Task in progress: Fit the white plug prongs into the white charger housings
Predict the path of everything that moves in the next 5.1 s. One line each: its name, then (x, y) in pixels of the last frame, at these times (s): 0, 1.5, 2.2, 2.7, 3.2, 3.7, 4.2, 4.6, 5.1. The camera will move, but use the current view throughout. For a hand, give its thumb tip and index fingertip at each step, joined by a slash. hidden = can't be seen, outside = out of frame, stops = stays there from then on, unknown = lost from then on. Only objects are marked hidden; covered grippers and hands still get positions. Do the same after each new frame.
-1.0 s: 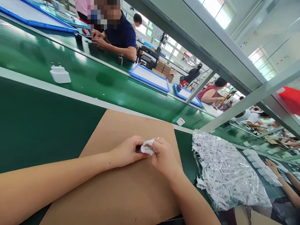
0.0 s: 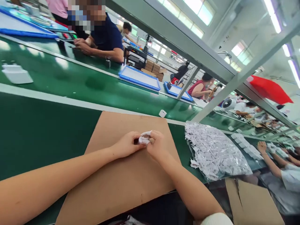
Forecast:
white charger housing: (142, 141) (145, 141) (149, 139) (95, 112) (28, 78) stops
white plug prong cap: (144, 138) (146, 138) (149, 135) (124, 112) (101, 91) stops
white charger housing: (162, 113) (162, 113) (162, 113) (162, 113) (134, 104) (146, 136) (136, 136) (133, 136) (154, 142)
white plug prong cap: hidden hidden (179, 132) (164, 130) (164, 133) (156, 138) (141, 135) (139, 135) (147, 138)
left hand: (147, 144)/(141, 146) (147, 145)/(146, 141) (146, 140)/(145, 136) unknown
right hand: (150, 144)/(143, 138) (193, 147)/(196, 141) (175, 133)/(175, 128) (156, 131)/(155, 124) (160, 132)/(159, 127) (156, 139)/(154, 137) (150, 141)/(143, 140) (151, 142)/(147, 143) (149, 142)/(145, 141)

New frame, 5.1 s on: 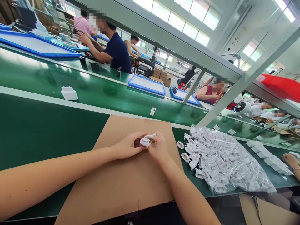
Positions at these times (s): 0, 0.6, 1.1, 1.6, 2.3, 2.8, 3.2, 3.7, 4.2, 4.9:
white charger housing: (144, 142) (146, 144) (145, 132) (123, 105) (62, 87) stops
white plug prong cap: (147, 140) (147, 140) (142, 129) (120, 101) (88, 93) stops
white charger housing: (153, 111) (153, 111) (153, 111) (153, 111) (152, 131) (147, 134) (143, 134) (144, 142) (150, 141) (148, 128)
white plug prong cap: hidden hidden hidden (166, 139) (162, 134) (151, 136) (147, 135) (148, 140) (152, 138) (150, 123)
left hand: (148, 147)/(149, 141) (144, 145)/(146, 139) (141, 133)/(140, 129) (123, 105)/(116, 97) (150, 133)/(151, 126) (154, 144)/(153, 142) (154, 144)/(152, 143) (155, 146)/(150, 144) (155, 144)/(153, 140) (152, 137)/(156, 137)
right hand: (151, 144)/(147, 143) (149, 143)/(146, 141) (175, 142)/(175, 135) (161, 142)/(161, 135) (160, 137)/(162, 131) (157, 141)/(151, 135) (157, 141)/(149, 138) (158, 143)/(150, 140) (154, 143)/(155, 132) (155, 148)/(151, 135)

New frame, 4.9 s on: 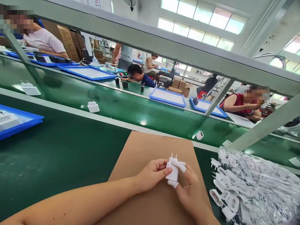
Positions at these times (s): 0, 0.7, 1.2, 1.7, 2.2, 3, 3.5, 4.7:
white charger housing: (172, 172) (176, 172) (174, 179) (176, 168) (156, 156) (110, 128) stops
white plug prong cap: (173, 161) (176, 164) (174, 171) (174, 160) (156, 150) (109, 123) stops
white charger housing: (200, 135) (200, 135) (200, 135) (200, 135) (200, 135) (185, 168) (175, 183) (174, 185)
white plug prong cap: hidden hidden (227, 182) (227, 184) (223, 180) (206, 185) (179, 181) (175, 179)
left hand: (174, 169)/(178, 166) (173, 167)/(169, 157) (172, 168)/(167, 155) (174, 158)/(166, 150) unknown
right hand: (176, 180)/(172, 163) (184, 165)/(188, 153) (214, 169)/(211, 162) (205, 166)/(200, 159) (191, 164)/(192, 152) (186, 167)/(185, 159) (185, 174)/(180, 167) (184, 167)/(185, 155)

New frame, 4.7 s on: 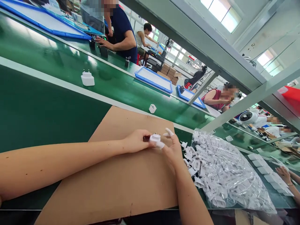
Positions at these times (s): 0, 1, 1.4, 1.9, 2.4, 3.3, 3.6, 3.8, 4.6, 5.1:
white charger housing: (155, 140) (79, 77) stops
white plug prong cap: (156, 136) (76, 70) stops
white charger housing: (152, 108) (153, 111) (158, 139) (153, 137) (148, 137) (149, 141) (168, 146) (163, 128) (131, 92) (131, 92)
white plug prong cap: hidden (193, 137) (176, 142) (156, 125) (141, 128) (148, 139) (174, 146) (167, 125) (133, 87) (133, 87)
white plug prong cap: hidden hidden hidden hidden hidden hidden hidden hidden (179, 140) (166, 138)
left hand: (157, 143)/(154, 140) (152, 114)/(149, 110) (156, 146)/(153, 139) (155, 145)/(153, 142) (156, 145)/(151, 143) (155, 146)/(151, 144) (158, 146)/(158, 139) (155, 127)/(153, 123) (155, 118)/(155, 107) (166, 144)/(168, 140)
right hand: (163, 140)/(165, 130) (174, 136)/(173, 132) (166, 145)/(164, 138) (165, 138)/(164, 136) (165, 144)/(158, 143) (165, 144)/(162, 145) (166, 142)/(163, 135) (182, 145)/(186, 139) (180, 140)/(177, 134) (169, 138)/(168, 136)

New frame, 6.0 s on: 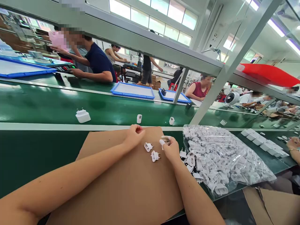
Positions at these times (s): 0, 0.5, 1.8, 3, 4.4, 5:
white charger housing: (139, 119) (142, 124) (103, 161) (91, 163) (124, 119) (36, 121)
white plug prong cap: (149, 147) hidden (138, 147) (115, 158) (125, 115) (32, 116)
white charger housing: (172, 121) (172, 121) (172, 121) (172, 121) hidden (122, 143)
white plug prong cap: (155, 156) (155, 156) (155, 156) (155, 156) (151, 153) (150, 147)
left hand: (145, 131)/(142, 130) (142, 126)/(140, 123) (139, 165)/(141, 157) (138, 164)/(134, 164) (125, 119)/(116, 108) (128, 145)/(128, 144)

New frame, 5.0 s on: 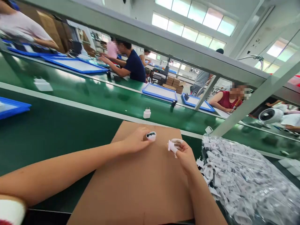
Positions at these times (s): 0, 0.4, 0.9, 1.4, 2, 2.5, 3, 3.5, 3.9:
white charger housing: (151, 136) (159, 150) (158, 151) (156, 154) (156, 155) (156, 155) (158, 155) (150, 114) (146, 114)
white plug prong cap: (171, 146) (170, 145) (167, 145) (166, 146) (158, 154) (158, 153) (160, 151) (151, 112) (146, 110)
white plug prong cap: hidden hidden hidden hidden hidden hidden hidden (196, 162) (169, 151)
left hand: (153, 139)/(151, 138) (161, 156)/(160, 151) (160, 159)/(162, 150) (158, 164)/(161, 148) (160, 162)/(157, 157) (160, 162)/(156, 157) (162, 162)/(160, 157) (153, 118)/(150, 114) (167, 119)/(162, 111)
right hand: (170, 147)/(171, 142) (168, 146)/(172, 140) (166, 145)/(169, 140) (167, 147)/(169, 142) (167, 158)/(158, 151) (167, 158)/(157, 151) (163, 155)/(162, 142) (197, 162)/(193, 156) (172, 152)/(167, 143)

